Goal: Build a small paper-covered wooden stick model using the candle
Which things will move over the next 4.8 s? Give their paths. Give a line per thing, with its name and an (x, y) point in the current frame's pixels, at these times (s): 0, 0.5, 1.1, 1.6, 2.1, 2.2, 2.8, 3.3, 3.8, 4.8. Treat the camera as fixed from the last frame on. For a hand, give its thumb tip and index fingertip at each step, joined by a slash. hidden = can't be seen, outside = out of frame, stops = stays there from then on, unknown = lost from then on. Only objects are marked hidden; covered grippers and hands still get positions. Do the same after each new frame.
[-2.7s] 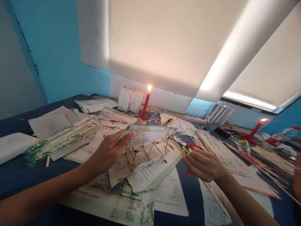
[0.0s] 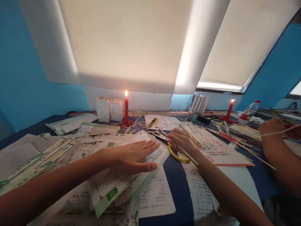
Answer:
paper-covered wooden stick model: (129, 168) (126, 164) (117, 153) (110, 147) (107, 151) (108, 152) (105, 155) (121, 154) (133, 156) (102, 157)
long wooden stick: (181, 149) (183, 154) (179, 152) (140, 106) (135, 101) (136, 101) (137, 101) (139, 101) (141, 100) (131, 100)
left hand: (159, 168)/(159, 144) (97, 187)/(124, 159) unknown
right hand: (169, 139)/(167, 142) (169, 141)/(167, 143) (163, 140)/(161, 142) (134, 101)/(137, 108) (132, 95)/(133, 103) (133, 96)/(134, 103) (133, 95)/(134, 103) (136, 95)/(137, 103) (138, 93)/(138, 101) (124, 95)/(128, 102)

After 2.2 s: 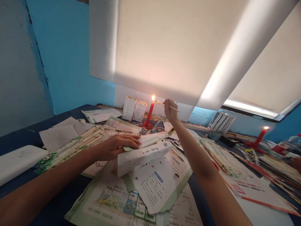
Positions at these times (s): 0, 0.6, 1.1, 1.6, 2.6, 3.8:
paper-covered wooden stick model: (142, 149) (141, 151) (151, 155) (161, 159) (137, 152) (136, 148)
long wooden stick: (168, 106) (169, 106) (171, 106) (173, 106) (162, 103) (159, 104)
left hand: (131, 150)/(140, 151) (145, 145)/(143, 143) (158, 168)/(163, 142) (159, 177)/(169, 155) (132, 143)/(133, 130) (127, 136)/(127, 145)
right hand: (166, 100)/(164, 107) (167, 100)/(164, 107) (170, 100)/(168, 108) (172, 99)/(169, 106) (157, 98)/(158, 105) (155, 98)/(157, 105)

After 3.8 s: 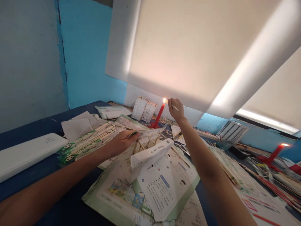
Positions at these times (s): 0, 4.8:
paper-covered wooden stick model: (148, 146) (152, 151)
long wooden stick: (172, 105) (204, 165)
left hand: (141, 133)/(139, 142) (145, 143)/(151, 137)
right hand: (168, 100)/(169, 107) (189, 147)/(186, 151)

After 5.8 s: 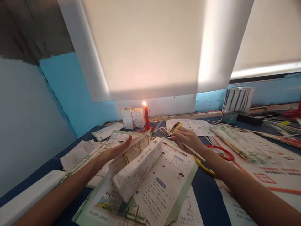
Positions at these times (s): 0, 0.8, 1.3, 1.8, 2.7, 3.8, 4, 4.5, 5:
paper-covered wooden stick model: hidden (140, 168) (140, 167) (142, 168) (144, 166) (144, 165) (144, 168) (143, 173) (143, 174)

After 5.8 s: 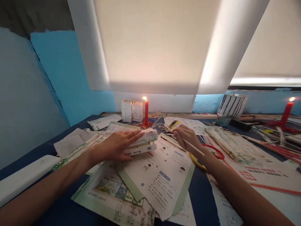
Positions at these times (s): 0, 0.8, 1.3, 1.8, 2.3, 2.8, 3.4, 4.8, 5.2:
paper-covered wooden stick model: (137, 142) (105, 120) (114, 142) (124, 142) (121, 142) stops
long wooden stick: (186, 141) (180, 142) (182, 141) (190, 128) (191, 131) (181, 135) (188, 134) (170, 142) (170, 142)
short wooden stick: (172, 143) (172, 143) (172, 143) (172, 143) (172, 143) (172, 143) (172, 143) (159, 145) (184, 156)
green-edged textbook page: (160, 175) (160, 175) (160, 175) (160, 175) (163, 171) (155, 179) (148, 185) (141, 190) (143, 186)
left hand: (130, 155)/(145, 134) (98, 111)/(108, 113) (121, 130)/(119, 123) (133, 138)/(133, 124) (149, 171)/(152, 155) (139, 176)/(139, 155) (130, 180)/(130, 163) (123, 189)/(125, 166) (122, 190)/(125, 167)
right hand: (174, 132)/(177, 140) (175, 132)/(178, 141) (174, 132)/(177, 139) (178, 123)/(179, 132) (177, 127)/(179, 133) (173, 130)/(175, 138) (176, 132)/(180, 137) (161, 148)/(168, 151) (191, 132)/(196, 136)

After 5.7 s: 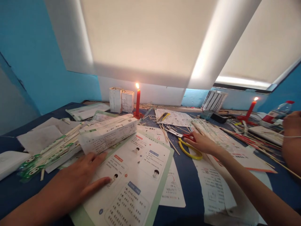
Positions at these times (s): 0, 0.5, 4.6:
green-edged textbook page: (132, 177) (126, 184) (127, 122)
left hand: (110, 176)/(107, 154) (98, 180)/(100, 156) (95, 111)/(102, 105)
right hand: (183, 138)/(188, 138) (184, 145)/(187, 132) unknown

